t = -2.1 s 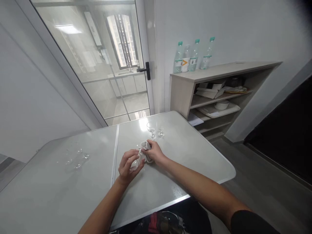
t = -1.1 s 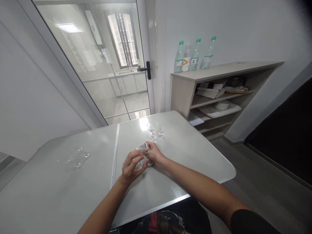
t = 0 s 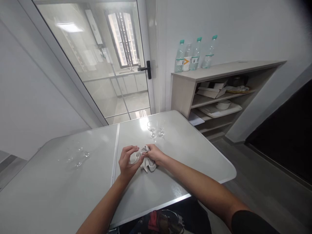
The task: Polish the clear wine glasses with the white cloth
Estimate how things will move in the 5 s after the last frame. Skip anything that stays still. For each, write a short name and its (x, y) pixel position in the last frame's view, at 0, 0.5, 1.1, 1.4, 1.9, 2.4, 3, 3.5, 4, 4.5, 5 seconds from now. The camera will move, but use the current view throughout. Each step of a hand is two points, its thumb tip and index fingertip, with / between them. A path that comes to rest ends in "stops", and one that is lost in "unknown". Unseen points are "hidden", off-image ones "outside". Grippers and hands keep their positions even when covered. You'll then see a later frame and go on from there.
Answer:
white cloth: (148, 161) (147, 148) (140, 160) (148, 156) (140, 157) (141, 156) (152, 158) (147, 149) (140, 149) (143, 163) (145, 168)
clear wine glass: (139, 155) (137, 152) (131, 153) (137, 158) (128, 152) (134, 148) (144, 131) stops
left hand: (142, 155)/(138, 151) (132, 150)/(127, 148) (131, 149)/(126, 148) (142, 156)/(138, 155) (134, 148)/(127, 144) (137, 149)/(126, 142) (131, 146)/(128, 144) (136, 146)/(136, 145) (138, 148)/(140, 149) (132, 146)/(133, 147) (82, 145)/(76, 141)
right hand: (141, 155)/(143, 152) (148, 141)/(146, 140) (137, 154)/(136, 154) (142, 154)/(146, 155) (144, 166)/(135, 161) (145, 164)/(140, 159) (143, 148)/(144, 142) (142, 143)/(142, 145) (141, 145)/(141, 142) (142, 154)/(140, 152) (137, 158)/(139, 157)

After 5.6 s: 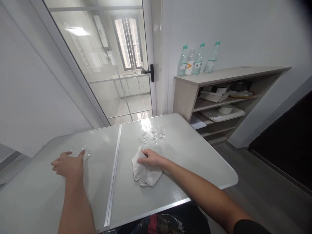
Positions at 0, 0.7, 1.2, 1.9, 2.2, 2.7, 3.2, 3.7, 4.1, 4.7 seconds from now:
white cloth: (145, 170) (142, 164) (141, 145) (148, 145) (144, 149) (143, 151) (147, 153) (144, 149) (146, 150) (140, 151)
clear wine glass: (73, 159) (103, 145) (135, 149) (144, 148) (140, 150) (138, 149) (140, 149) (139, 148) (140, 150) (134, 149)
left hand: (85, 152)/(72, 155) (113, 142)/(104, 135) (139, 153)/(137, 141) (142, 153)/(139, 146) (138, 151)/(139, 150) (129, 145)/(128, 151) (128, 149)/(127, 153) (129, 149)/(129, 153) (132, 151)/(130, 156) (127, 147)/(126, 151)
right hand: (138, 162)/(140, 161) (141, 155)/(141, 151) (141, 155)/(139, 146) (145, 143)/(147, 138) (143, 152)/(142, 144) (142, 153)/(139, 143) (143, 147)/(144, 140) (142, 152)/(142, 141) (144, 146)/(145, 139) (143, 151)/(140, 138)

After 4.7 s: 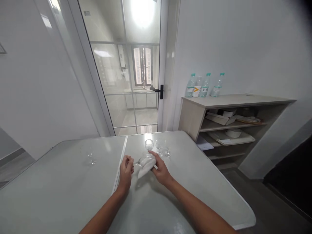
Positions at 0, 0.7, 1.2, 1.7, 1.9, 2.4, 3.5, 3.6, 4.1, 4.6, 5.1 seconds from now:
white cloth: (147, 166) (154, 160) (145, 167) (143, 170) (149, 160) (150, 161) (159, 157) (157, 156) (155, 163) (156, 161) (152, 163)
clear wine glass: (141, 163) (149, 168) (142, 166) (141, 167) (143, 165) (144, 165) (136, 152) (136, 150) (155, 163) (154, 164) (154, 162)
left hand: (135, 160)/(132, 165) (141, 164)/(139, 168) (135, 160)/(132, 166) (136, 161)/(131, 167) (136, 163)/(133, 168) (136, 164)/(132, 168) (137, 159)/(137, 162) (136, 159)/(136, 162) (148, 178)/(145, 177) (151, 176)/(147, 179) (153, 174)/(153, 174)
right hand: (149, 166)/(148, 152) (153, 158)/(153, 152) (147, 171)/(144, 159) (147, 174)/(143, 162) (149, 163)/(149, 155) (149, 165)/(150, 155) (158, 161)/(159, 158) (157, 160)/(159, 157) (160, 162)/(154, 152) (157, 163)/(159, 153) (149, 162)/(152, 157)

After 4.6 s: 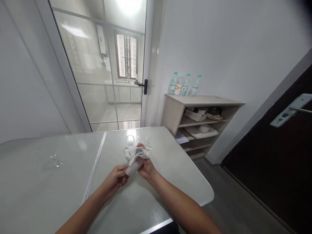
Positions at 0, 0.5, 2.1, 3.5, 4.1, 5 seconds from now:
white cloth: (136, 159) (131, 160) (124, 171) (124, 173) (125, 173) (121, 196)
clear wine glass: (134, 162) (133, 159) (123, 170) (122, 172) (122, 172) (119, 183)
left hand: (129, 175)/(125, 178) (131, 172)/(132, 172) (126, 168)/(123, 164) (125, 167)/(121, 165) (125, 168)/(121, 166) (125, 181)/(120, 177)
right hand: (136, 160)/(139, 150) (128, 160)/(132, 154) (123, 177)/(122, 173) (120, 178)/(120, 175) (120, 179)/(120, 176) (115, 201)/(116, 193)

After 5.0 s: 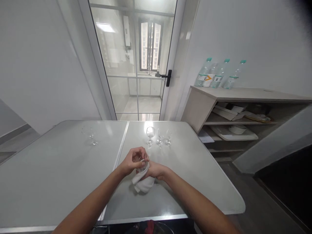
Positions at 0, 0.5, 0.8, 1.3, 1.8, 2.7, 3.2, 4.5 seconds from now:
white cloth: (143, 179) (151, 148) (141, 159) (145, 162) (148, 163) (153, 162) (143, 163) (170, 178)
clear wine glass: (142, 167) (141, 150) (138, 152) (136, 156) (138, 158) (138, 152) (136, 153) (168, 143)
left hand: (147, 167)/(143, 162) (134, 145)/(130, 146) (137, 150)/(133, 150) (144, 158)/(142, 157) (143, 158)/(142, 156) (130, 145)/(127, 146) (140, 149)/(138, 148) unknown
right hand: (137, 181)/(138, 175) (154, 149)/(154, 143) (147, 156)/(142, 149) (145, 153)/(144, 148) (145, 151)/(145, 156) (150, 144)/(149, 156) (146, 170)/(140, 163) (165, 163)/(165, 149)

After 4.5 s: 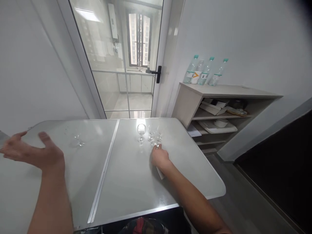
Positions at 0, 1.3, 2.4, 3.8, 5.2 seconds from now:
white cloth: (160, 173) (159, 171) (134, 165) (127, 157) (134, 159)
clear wine glass: (78, 138) (74, 138) (126, 146) (122, 154) (132, 155)
right hand: (156, 159)/(156, 146) (158, 157)/(156, 155) (140, 155)/(138, 144) (135, 159)/(129, 152) (134, 155)/(134, 142)

